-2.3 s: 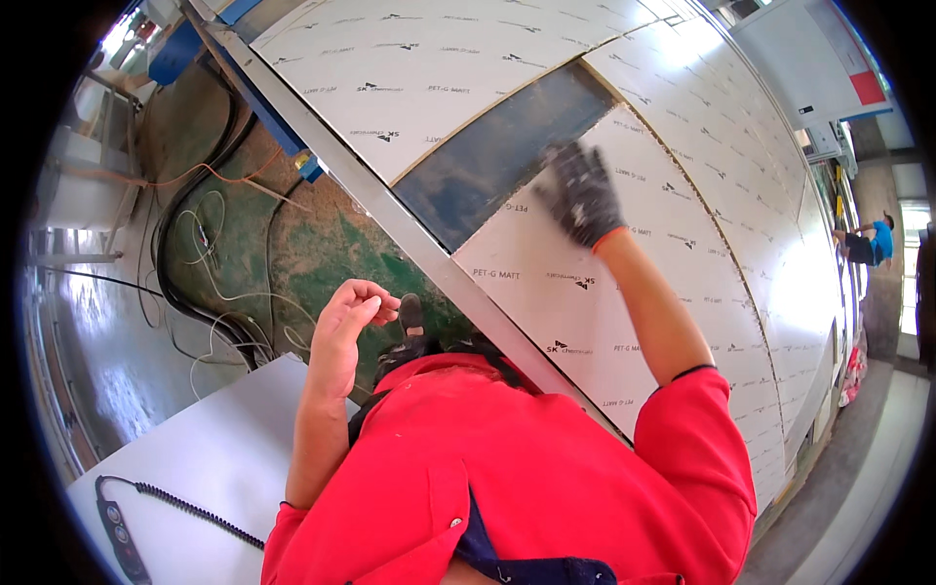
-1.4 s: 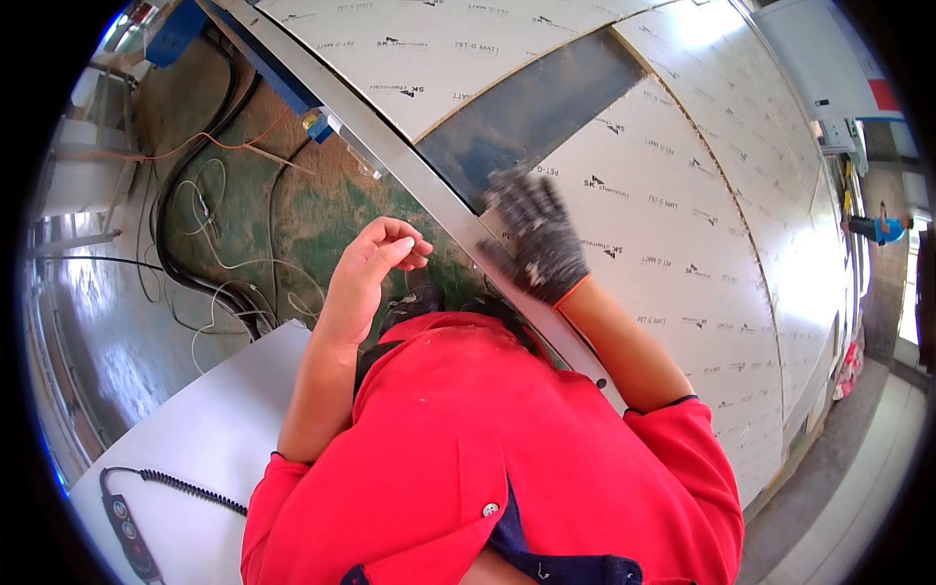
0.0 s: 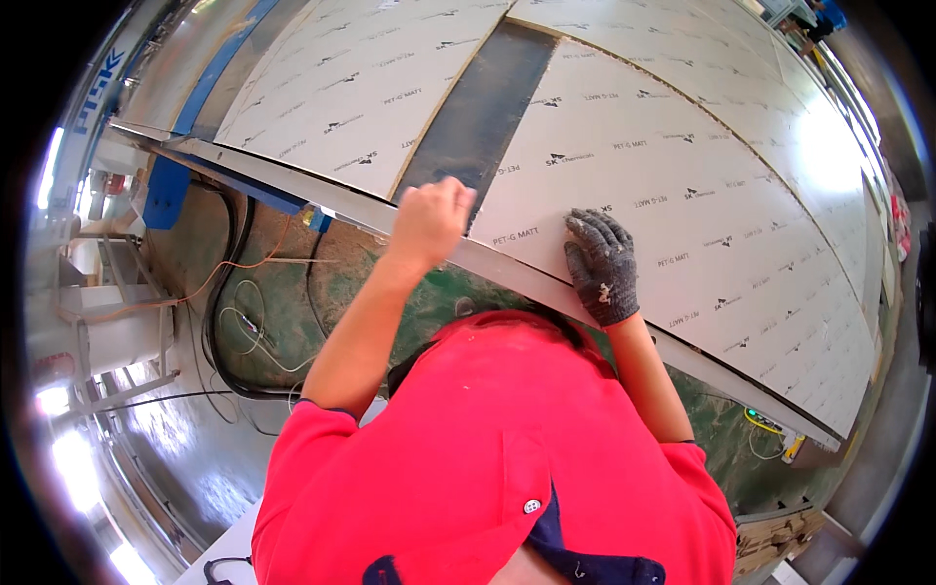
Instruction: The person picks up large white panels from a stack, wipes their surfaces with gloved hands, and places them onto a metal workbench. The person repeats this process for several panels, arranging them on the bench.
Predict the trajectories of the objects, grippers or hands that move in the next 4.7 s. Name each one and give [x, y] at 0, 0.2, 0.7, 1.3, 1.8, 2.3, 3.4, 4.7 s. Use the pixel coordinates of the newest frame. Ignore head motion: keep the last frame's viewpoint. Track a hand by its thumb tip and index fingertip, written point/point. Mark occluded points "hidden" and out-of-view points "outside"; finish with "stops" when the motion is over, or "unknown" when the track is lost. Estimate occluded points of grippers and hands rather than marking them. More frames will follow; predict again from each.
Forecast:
left hand: [466, 192]/[453, 201] [477, 200]/[463, 207] [473, 226]/[461, 228] [466, 232]/[458, 234] [474, 240]/[472, 234] [464, 240]/[461, 236] [455, 224]/[446, 226] [515, 207]/[478, 194]
right hand: [575, 249]/[574, 224] [573, 249]/[572, 225] [576, 246]/[574, 224] [577, 245]/[576, 223] [578, 243]/[578, 222] [578, 244]/[578, 222] [577, 244]/[578, 224] [756, 347]/[770, 358]

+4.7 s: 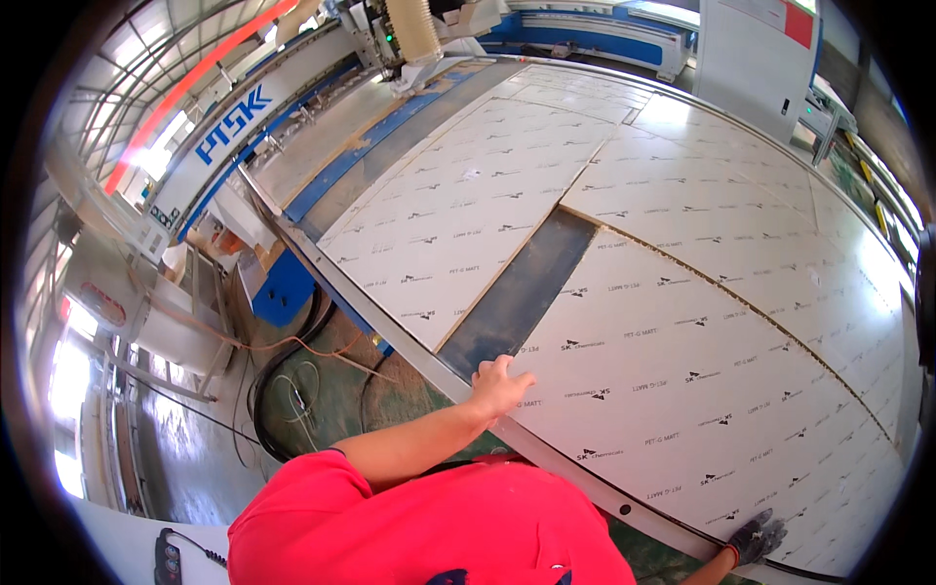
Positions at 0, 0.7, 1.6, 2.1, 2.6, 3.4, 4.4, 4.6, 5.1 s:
large white panel with printed film: [702, 388] [708, 411] [727, 425] [745, 431] [726, 427] [704, 402] [636, 383] [637, 383] [642, 376]
left hand: [534, 379]/[510, 363] [514, 355]/[518, 369] [496, 362]/[506, 370] [483, 363]/[495, 372] [490, 373]/[478, 385] [503, 388]/[490, 398] [515, 392]/[501, 402] stops
right hand: [765, 515]/[781, 524] [760, 523]/[773, 528] [776, 506]/[785, 504] [772, 500]/[787, 501] [783, 398]/[800, 386] [597, 274]/[629, 257] [570, 270]/[568, 246] [572, 261]/[570, 239] [555, 314]/[545, 291]

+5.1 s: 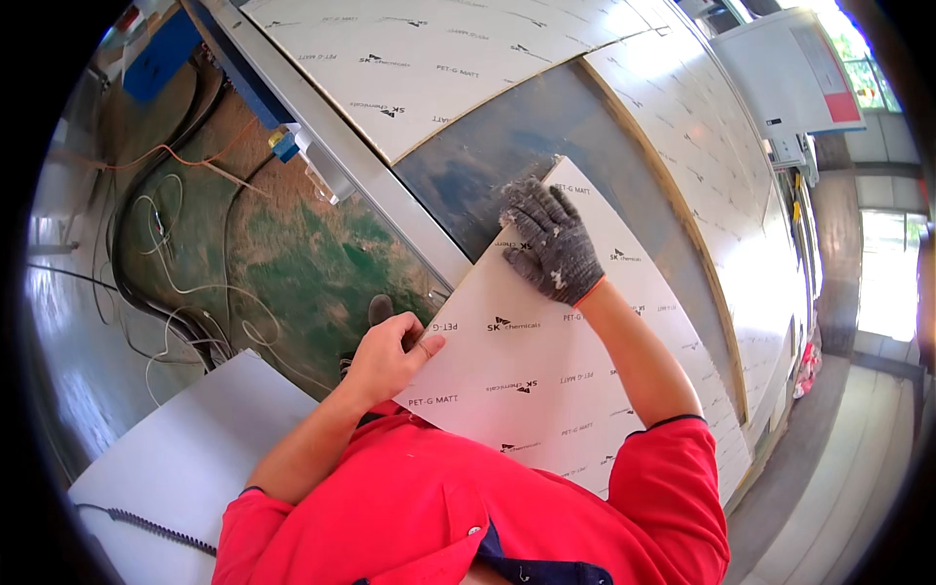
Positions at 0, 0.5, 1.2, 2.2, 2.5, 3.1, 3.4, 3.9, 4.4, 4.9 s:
large white panel with printed film: [592, 366] [598, 354] [591, 354] [630, 416] [669, 448] [672, 444] [684, 454] [693, 460] [698, 465] [708, 475]
left hand: [440, 342]/[416, 346] [438, 340]/[414, 345] [438, 338]/[415, 343] [445, 353]/[427, 330] [583, 462]/[589, 441] [615, 453]/[625, 432] [650, 463]/[663, 447] [654, 495]/[659, 483] [674, 489]/[679, 478] [681, 507]/[690, 496]
right hand: [513, 246]/[510, 208] [575, 174]/[585, 139] [543, 193]/[545, 164] [693, 347]/[708, 344] [672, 314]/[687, 304] [700, 362]/[708, 357] [699, 358]/[710, 350] [710, 387]/[723, 376] [734, 430]/[742, 428] [738, 432]/[740, 427]

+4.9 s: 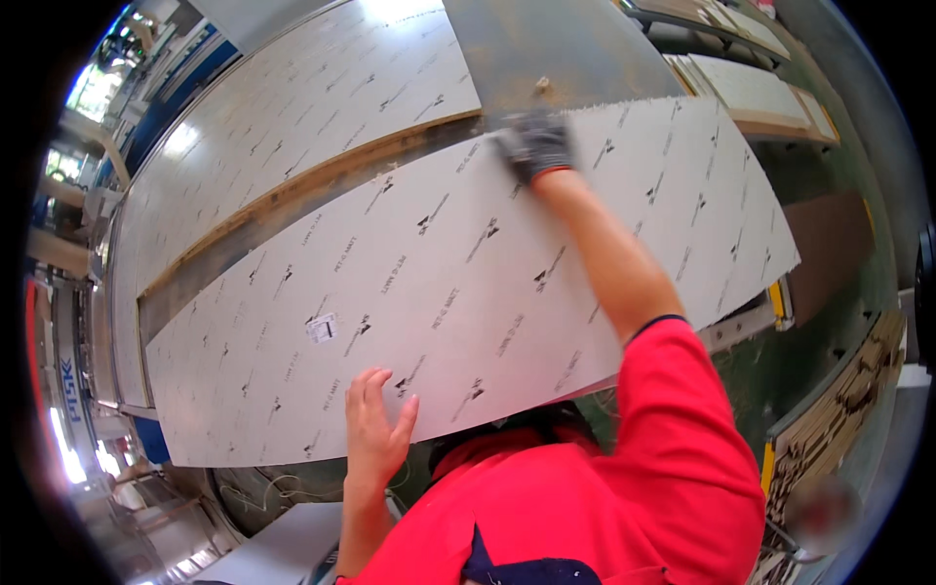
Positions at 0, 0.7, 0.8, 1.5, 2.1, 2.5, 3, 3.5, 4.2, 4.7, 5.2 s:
large white panel with printed film: [446, 285] [450, 285] [432, 293] [435, 294] [535, 263] [547, 255] [549, 252] [554, 252] [538, 237] [539, 239] [549, 264]
left hand: [410, 403]/[387, 377] [426, 407]/[401, 388] [428, 406]/[404, 386] [432, 410]/[408, 389] [437, 391]/[393, 381] [426, 389]/[386, 381] [412, 393]/[373, 386] [399, 387]/[363, 381] [389, 379]/[350, 374] [399, 373]/[355, 371] [422, 412]/[388, 403]
right hand: [496, 138]/[516, 121] [486, 150]/[502, 123] [562, 125]/[579, 102] [363, 212]/[374, 171] [675, 102]/[686, 92] [629, 113]/[631, 90] [734, 129]/[731, 126] [786, 265]/[788, 271] [736, 259]/[736, 232] [757, 257]/[761, 232] [798, 231]/[802, 215]

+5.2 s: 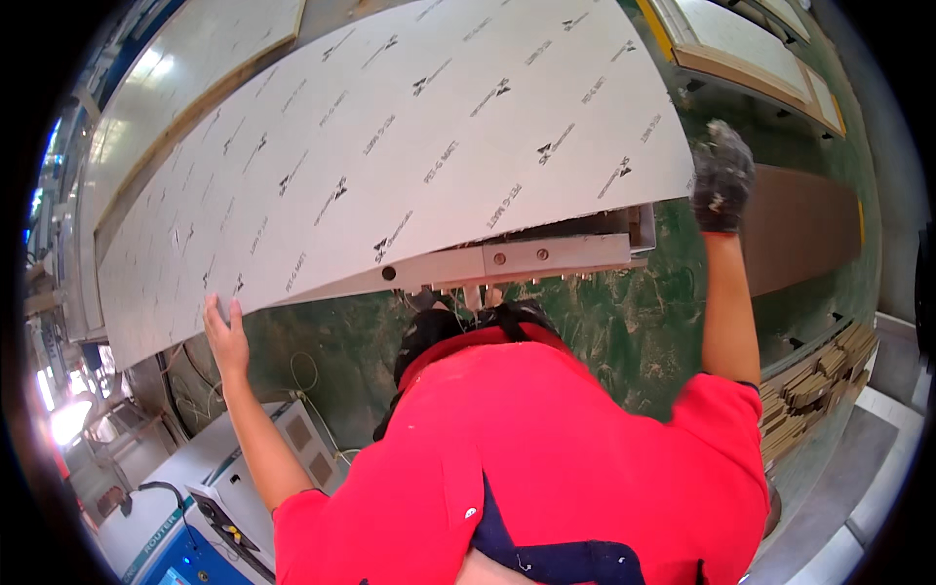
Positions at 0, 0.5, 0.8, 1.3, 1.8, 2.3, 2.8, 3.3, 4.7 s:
large white panel with printed film: [373, 168] [327, 178] [275, 214] [333, 175] [318, 184] [334, 160] [293, 193] [271, 199] [207, 209]
left hand: [232, 304]/[214, 296] [235, 304]/[217, 291] [236, 313]/[221, 296] [234, 313]/[218, 301] [235, 311]/[220, 303] [233, 334]/[248, 326] [213, 317]/[226, 310] [218, 319]/[232, 313] [202, 322]/[208, 297]
right hand: [698, 147]/[708, 126] [291, 259]/[292, 220] [525, 142]/[532, 124] [477, 164]/[482, 150] [644, 126]/[652, 108] [682, 99]/[678, 115] [711, 145]/[699, 151] [723, 157]/[713, 161] [387, 2]/outside

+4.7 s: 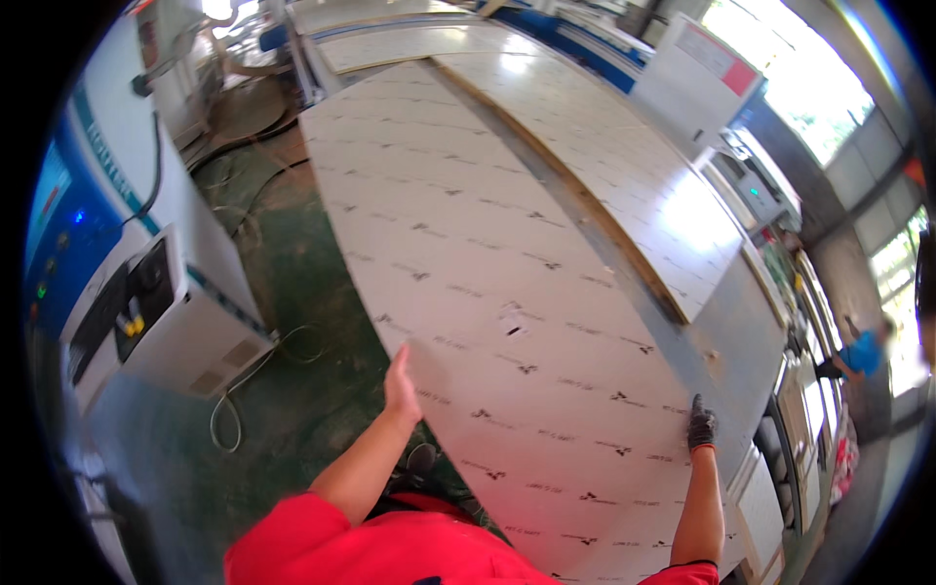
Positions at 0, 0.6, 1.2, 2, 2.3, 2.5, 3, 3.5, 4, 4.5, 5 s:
large white panel with printed film: [512, 314] [556, 392] [573, 406] [610, 364] [645, 548] outside outside [681, 581] [688, 567] [692, 558] [678, 561]
left hand: [405, 348]/[429, 345] [373, 338]/[398, 337] [434, 291]/[460, 292] [579, 280]/[595, 303] [615, 432]/[616, 461] [617, 476]/[614, 501] [629, 498]/[623, 520] [632, 496]/[632, 517] [637, 496]/[643, 511] [637, 492]/[647, 504] [646, 489]/[653, 504]
right hand: [695, 410]/[696, 407] [701, 451]/[706, 435] [670, 556]/[683, 546] [337, 555]/[337, 549] outside [255, 569]/[248, 578] [297, 576]/[296, 582] outside outside outside outside

